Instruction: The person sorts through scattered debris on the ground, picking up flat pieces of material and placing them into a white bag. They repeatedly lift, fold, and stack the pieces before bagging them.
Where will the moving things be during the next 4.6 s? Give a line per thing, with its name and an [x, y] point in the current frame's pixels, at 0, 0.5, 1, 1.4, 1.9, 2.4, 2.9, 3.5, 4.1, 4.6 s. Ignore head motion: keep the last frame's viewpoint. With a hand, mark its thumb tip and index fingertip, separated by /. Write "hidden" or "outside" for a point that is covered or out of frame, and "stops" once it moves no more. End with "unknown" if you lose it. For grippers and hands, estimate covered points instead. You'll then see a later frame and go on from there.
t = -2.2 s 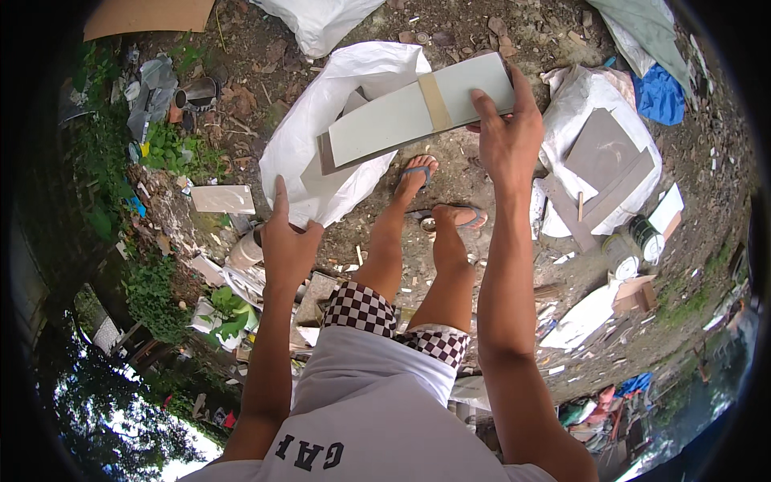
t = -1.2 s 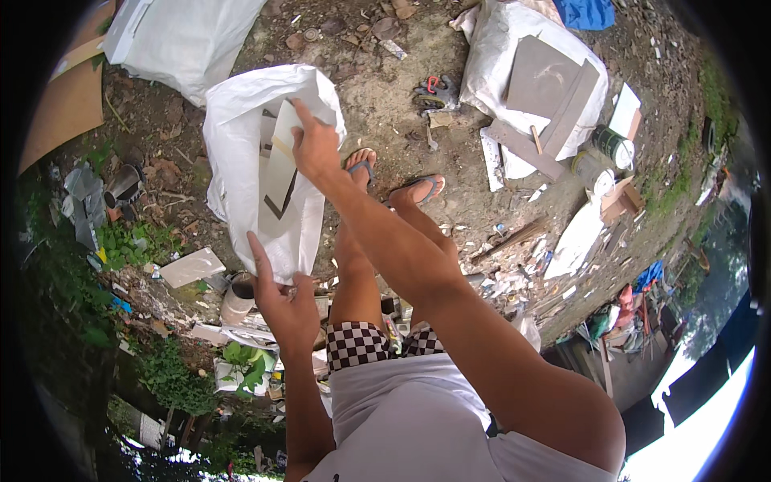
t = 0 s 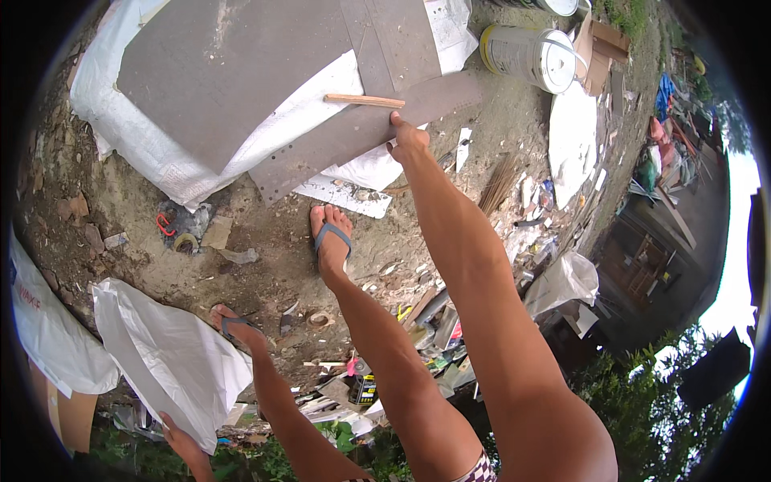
small white woven sack: [169, 355] [188, 343] [187, 350] [191, 355] [166, 358] [153, 439] outside [213, 462] [203, 455] [173, 421]
long grey laminate strips: [367, 127] [377, 3] [366, 31] [418, 36] [413, 20] [149, 253] [169, 347] [184, 418] [186, 421] [168, 364]
left hand: [160, 412]/[166, 417] [183, 408]/[189, 410] [195, 413]/[204, 420] [201, 425]/[212, 423] [157, 398]/[179, 390] [133, 405]/[156, 386] [141, 439]/[161, 418] outside outside [197, 463]/[204, 449]
right hand: [392, 113]/[404, 127] [386, 7]/outside [357, 40]/[413, 30] [425, 37]/[432, 37] [400, 30]/[412, 31] [147, 313]/[157, 300] [210, 399]/[213, 388] [186, 413]/[182, 403] [189, 418]/[179, 405] [207, 453]/[203, 439]

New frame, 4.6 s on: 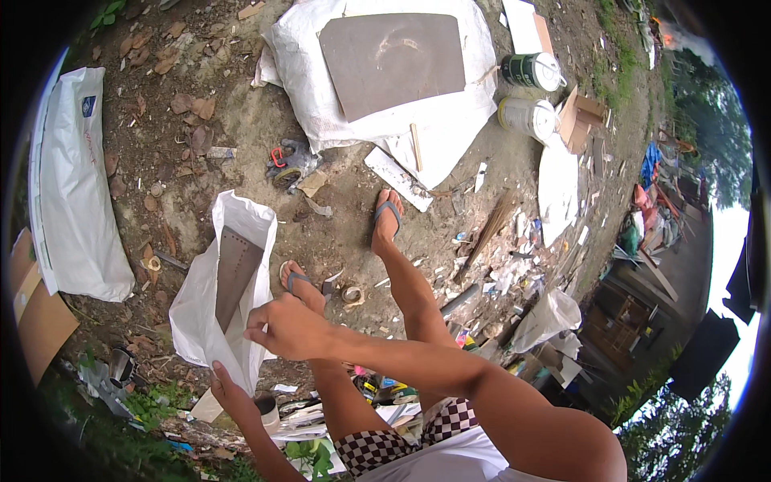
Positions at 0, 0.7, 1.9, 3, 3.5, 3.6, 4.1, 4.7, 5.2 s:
small white woven sack: [223, 295] [255, 233] [315, 238] [195, 291] [218, 275] [225, 273] [246, 241] stops
grey sheet with cardboard backing: [394, 63] [407, 60] [524, 171] [316, 191] [419, 164] [425, 174] [407, 170] [390, 189] [383, 180]
left hand: [212, 366]/[219, 361] [271, 307]/[254, 312] [504, 252]/[518, 220] [252, 263]/[208, 225] [234, 272]/[199, 242] [237, 284]/[213, 259] [325, 399]/[320, 395] [377, 188]/[379, 165] [368, 184]/[384, 162]
right hand: [255, 331]/[256, 315] [387, 89]/[376, 90] [526, 225]/[509, 213] [413, 150]/[412, 137] [508, 153]/[497, 136] [513, 156]/[502, 142] [400, 171]/[389, 153] [365, 232]/[368, 201] [394, 210]/[388, 184]

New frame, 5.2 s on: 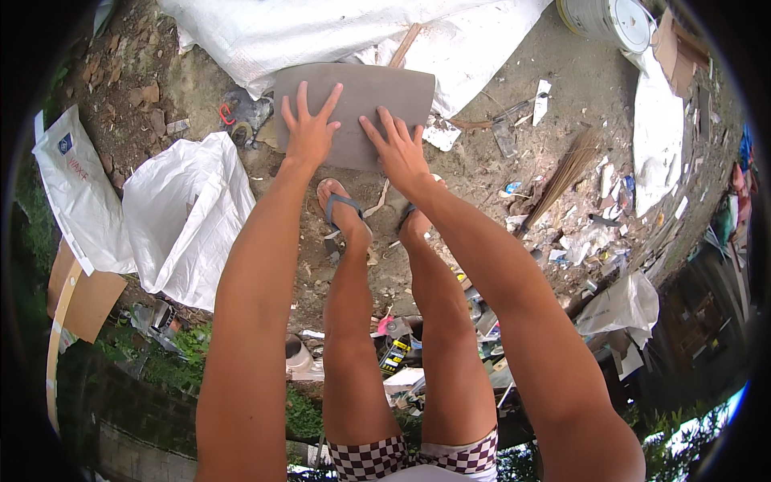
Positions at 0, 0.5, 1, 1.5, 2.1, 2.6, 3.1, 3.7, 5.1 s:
grey sheet with cardboard backing: [353, 114] [351, 107] [369, 96] [364, 100] [383, 123] [354, 155] [340, 155] [319, 119] [320, 137]
left hand: [336, 122]/[346, 88] [280, 89]/[289, 68] [265, 152]/[272, 145] [267, 252]/[268, 249] [344, 138]/[342, 140] [314, 143]/[317, 143] [317, 155]/[316, 156] [300, 117]/[286, 86] [312, 166]/[302, 115]
right hand: [383, 153]/[359, 119] [386, 136]/[376, 119] [451, 226]/[460, 219] [395, 89]/[386, 53] [403, 107]/[406, 102] [389, 151]/[399, 134] [377, 150]/[371, 139] [336, 106]/[316, 100] [333, 168]/[324, 138]

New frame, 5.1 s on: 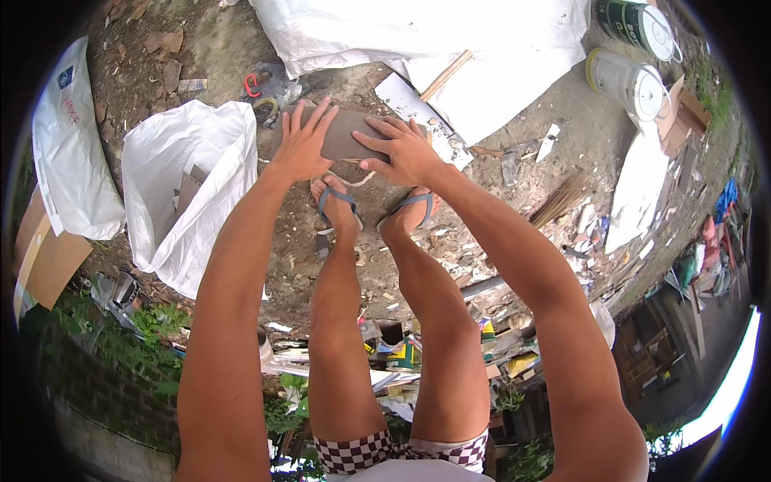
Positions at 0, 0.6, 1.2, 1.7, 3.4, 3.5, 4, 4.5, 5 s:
small white woven sack: [187, 193] [187, 193] [187, 193] [187, 193] [187, 193] [187, 193] [160, 239] [172, 254] [202, 213]
grey sheet with cardboard backing: [347, 133] [353, 137] [362, 141] [368, 105] [366, 106] [311, 68] [189, 168] [195, 222] [195, 222]
left hand: [330, 159]/[335, 106] [351, 150]/[335, 107] [315, 79]/[288, 75] [240, 71]/[219, 81] [327, 127]/[303, 92] [176, 136]/[150, 104] [181, 280]/[136, 246] [149, 351]/[119, 316] [204, 301]/[151, 267]
right hand: [361, 167]/[355, 135] [374, 169]/[362, 135] [379, 167]/[384, 125] [457, 174]/[464, 165] [372, 116]/[399, 98] [319, 76]/[359, 55] [192, 165]/[202, 152] [213, 199]/[216, 190] [417, 128]/[434, 114]

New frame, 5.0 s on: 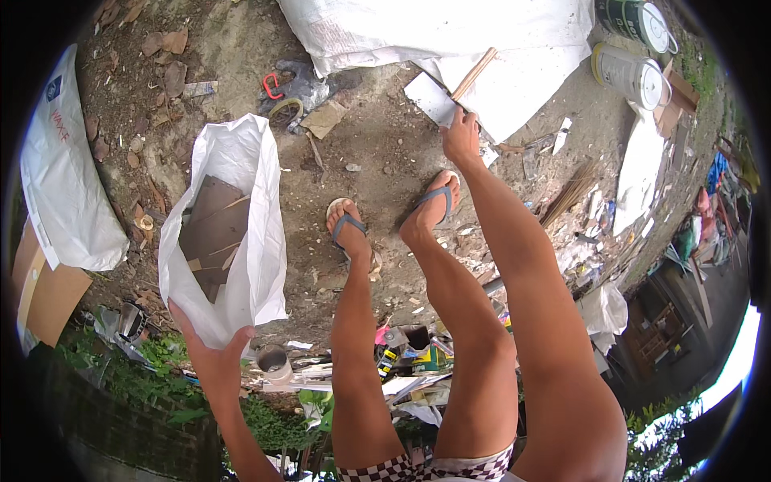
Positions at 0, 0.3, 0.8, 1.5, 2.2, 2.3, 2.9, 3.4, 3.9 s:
small white woven sack: [225, 229] [221, 213] [211, 226] [215, 248] [200, 216] [199, 236] [227, 216] [206, 227] [251, 280]
short white laminate strip: [446, 114] [435, 116] [204, 182] hidden hidden hidden hidden hidden hidden
grey scrap bundle with orange piece: [295, 93] [295, 93] [295, 93] [303, 98] [189, 233] [189, 233] [189, 233] [189, 233] hidden
short wooden stick: [473, 74] [473, 74] [473, 74] [473, 74] [473, 74] [473, 74] [480, 76] [399, 192] [477, 298]
left hand: [243, 330]/[172, 298] [214, 278]/[143, 252] [245, 304]/[159, 266] [250, 328]/[177, 309] [201, 271]/[121, 254] [195, 309]/[130, 299] [224, 297]/[182, 276] [175, 284]/[124, 277] [170, 294]/[186, 288]
right hand: [442, 128]/[456, 112] [446, 123]/[455, 116] [223, 187]/[231, 175] [317, 101]/[307, 88] [242, 276]/[228, 277] [224, 303]/[202, 307] [471, 68]/[493, 74] [404, 189]/[415, 135] [481, 281]/[506, 247]

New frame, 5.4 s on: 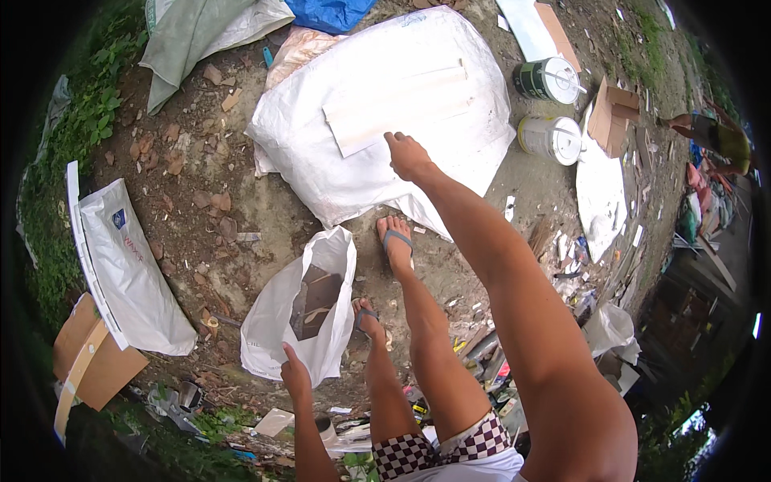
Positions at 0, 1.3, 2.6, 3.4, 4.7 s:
small white woven sack: [299, 307] [308, 290] [302, 297] [300, 305] [300, 305]
white panel with tape stripes: [398, 108] [305, 270] [313, 291] hidden hidden
large filled white sack: [379, 114] [379, 114] [395, 103] [473, 100] [211, 247]
left hand: [284, 342]/[301, 366] [276, 283]/[296, 294] [291, 328]/[263, 322] [551, 154]/[538, 92] [126, 352]/[129, 338]
right hand: [399, 157]/[390, 141] [332, 291]/[331, 278] [447, 160]/[444, 174] [350, 205]/[342, 186] [305, 162]/[273, 175]

